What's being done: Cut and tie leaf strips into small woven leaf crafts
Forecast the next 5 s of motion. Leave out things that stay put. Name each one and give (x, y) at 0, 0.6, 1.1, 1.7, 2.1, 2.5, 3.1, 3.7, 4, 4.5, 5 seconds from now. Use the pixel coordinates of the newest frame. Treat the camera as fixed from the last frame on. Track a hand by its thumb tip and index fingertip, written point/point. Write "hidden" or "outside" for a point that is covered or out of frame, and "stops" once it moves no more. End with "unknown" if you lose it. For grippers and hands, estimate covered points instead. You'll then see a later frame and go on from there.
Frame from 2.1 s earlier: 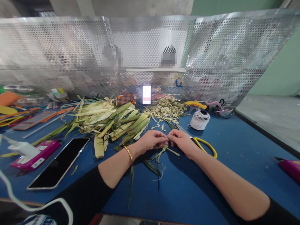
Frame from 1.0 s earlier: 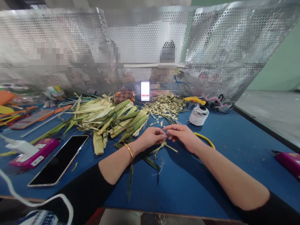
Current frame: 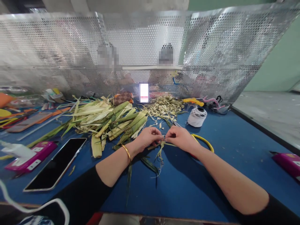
small woven pale leaf craft: (162, 144) (163, 143) (164, 143) (162, 142) (163, 141) (161, 136) (161, 137) (160, 142) (160, 141) (162, 130) (160, 131)
left hand: (166, 138)/(161, 137) (166, 140)/(162, 138) (164, 138)/(162, 136) (161, 134)/(163, 136) (162, 134)/(163, 136) (156, 131)/(157, 135) (159, 127)/(159, 130) (160, 131)/(160, 135) (161, 130)/(161, 132) (165, 128)/(165, 131) (166, 134)/(165, 135)
right hand: (165, 139)/(166, 141) (164, 138)/(162, 136) (165, 139)/(166, 137) (164, 138)/(162, 136) (165, 135)/(165, 137) (169, 133)/(169, 135) (164, 134)/(165, 138) (162, 138)/(165, 141) (160, 136)/(163, 139) (169, 125)/(169, 128) (167, 127)/(168, 130)

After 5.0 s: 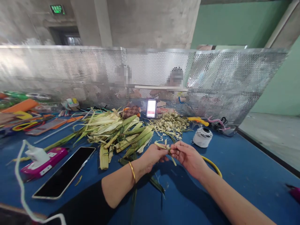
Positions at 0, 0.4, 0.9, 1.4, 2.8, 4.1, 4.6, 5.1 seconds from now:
small woven pale leaf craft: (168, 148) (167, 148) (161, 149) (157, 143) (161, 143) (163, 140) (162, 138) (159, 132)
scissors with red and yellow handles: (204, 158) (204, 158) (204, 158) (194, 157) (183, 155) (194, 141) (189, 149) (189, 149)
left hand: (173, 152)/(172, 153) (170, 147)/(168, 154) (165, 147)/(164, 152) (159, 140)/(159, 144) (162, 138)/(162, 143) (168, 140)/(167, 142) (166, 139)/(165, 142) (166, 137)/(161, 135)
right hand: (175, 145)/(175, 148) (176, 144)/(177, 146) (181, 143)/(181, 144) (205, 169)/(199, 159) (173, 162)/(177, 166) (194, 145)/(186, 140) (184, 157)/(184, 146) (184, 156)/(184, 146)

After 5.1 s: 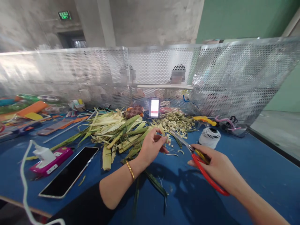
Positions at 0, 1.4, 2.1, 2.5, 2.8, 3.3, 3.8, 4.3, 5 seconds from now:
small woven pale leaf craft: (162, 133) (162, 138) (163, 137) (162, 138) (163, 140) (174, 149) (179, 153) (182, 153) (182, 153)
left hand: (169, 137)/(164, 136) (166, 140)/(164, 141) (168, 138)/(165, 136) (165, 134)/(163, 138) (163, 136)/(164, 139) (176, 146)/(171, 146) (182, 152)/(175, 150) (173, 139)/(176, 147) (188, 158)/(182, 162)
right hand: (189, 158)/(189, 147) (189, 161)/(186, 149) (192, 156)/(190, 148) (189, 157)/(189, 144) (188, 159)/(186, 145) (186, 155)/(186, 147) (185, 159)/(187, 148) (186, 161)/(185, 149) (184, 164)/(184, 153)

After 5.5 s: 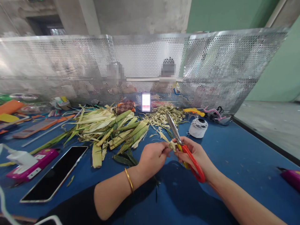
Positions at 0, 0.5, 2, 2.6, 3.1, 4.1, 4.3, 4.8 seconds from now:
small woven pale leaf craft: (172, 146) (172, 146) (170, 147) (171, 151) (152, 132) (155, 134) (156, 134) (159, 137)
scissors with red and yellow handles: (182, 147) (183, 146) (183, 145) (184, 146) (183, 150) (183, 150) (184, 150) (186, 142)
left hand: (170, 150)/(171, 157) (175, 146)/(173, 154) (175, 147)/(170, 150) (174, 151)/(170, 154) (154, 129)/(152, 131) (157, 134)/(155, 136) (158, 134)/(155, 136) (162, 139)/(157, 135)
right hand: (171, 155)/(173, 143) (173, 155)/(174, 143) (173, 152)/(175, 141) (173, 150)/(174, 141) (177, 156)/(177, 147) (177, 156)/(175, 149) (177, 155)/(176, 149) (177, 146)/(178, 137)

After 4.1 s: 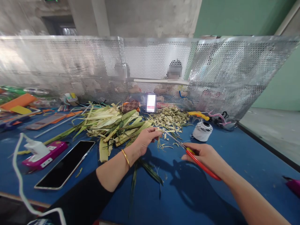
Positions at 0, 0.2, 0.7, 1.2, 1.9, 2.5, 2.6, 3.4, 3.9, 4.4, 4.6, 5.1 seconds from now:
small woven pale leaf craft: (161, 134) (161, 134) (165, 136) (174, 157) (174, 149) (170, 144) (170, 144) (170, 141) (161, 144) (159, 132) (160, 140) (159, 135)
scissors with red and yellow handles: (188, 151) (189, 151) (192, 143) (185, 152) (186, 148) (191, 152) (191, 153) (191, 148) (186, 154) (177, 149) stops
left hand: (163, 133)/(160, 136) (164, 133)/(160, 136) (168, 138)/(163, 135) (179, 162)/(176, 150) (177, 146)/(174, 150) (171, 141)/(171, 146) (171, 141)/(171, 146) (169, 140)/(169, 141) (167, 136)/(165, 134) (159, 130)/(160, 130) (164, 133)/(162, 136) (162, 128)/(161, 136)
right hand: (181, 156)/(179, 150) (182, 156)/(180, 150) (183, 146)/(183, 138) (175, 159)/(176, 147) (177, 152)/(178, 142) (185, 160)/(183, 155) (185, 161)/(183, 157) (188, 152)/(189, 147) (188, 153)/(184, 144) (155, 137)/(160, 144) (158, 140)/(163, 148) (161, 140)/(164, 148)

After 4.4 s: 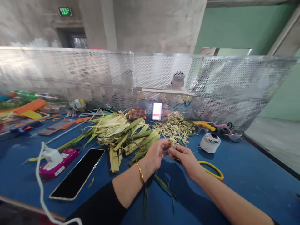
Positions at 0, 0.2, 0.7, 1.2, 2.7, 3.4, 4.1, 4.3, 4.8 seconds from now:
small woven pale leaf craft: (172, 143) (172, 151) (171, 145) (172, 145) (148, 129) hidden hidden hidden hidden
bunch of dark green leaves: (155, 177) (155, 177) (155, 177) (155, 177) (155, 177) (155, 177) (155, 177) (147, 169) (137, 136)
left hand: (171, 140)/(171, 140) (177, 144)/(174, 147) (174, 139)/(173, 146) (175, 141)/(172, 147) (150, 127)/(148, 125) (138, 140)/(140, 142) (151, 142)/(152, 142) (146, 179)/(153, 171) (143, 137)/(144, 135)
right hand: (168, 148)/(172, 155) (171, 151)/(175, 159) (172, 151)/(175, 158) (171, 154)/(176, 161) unknown

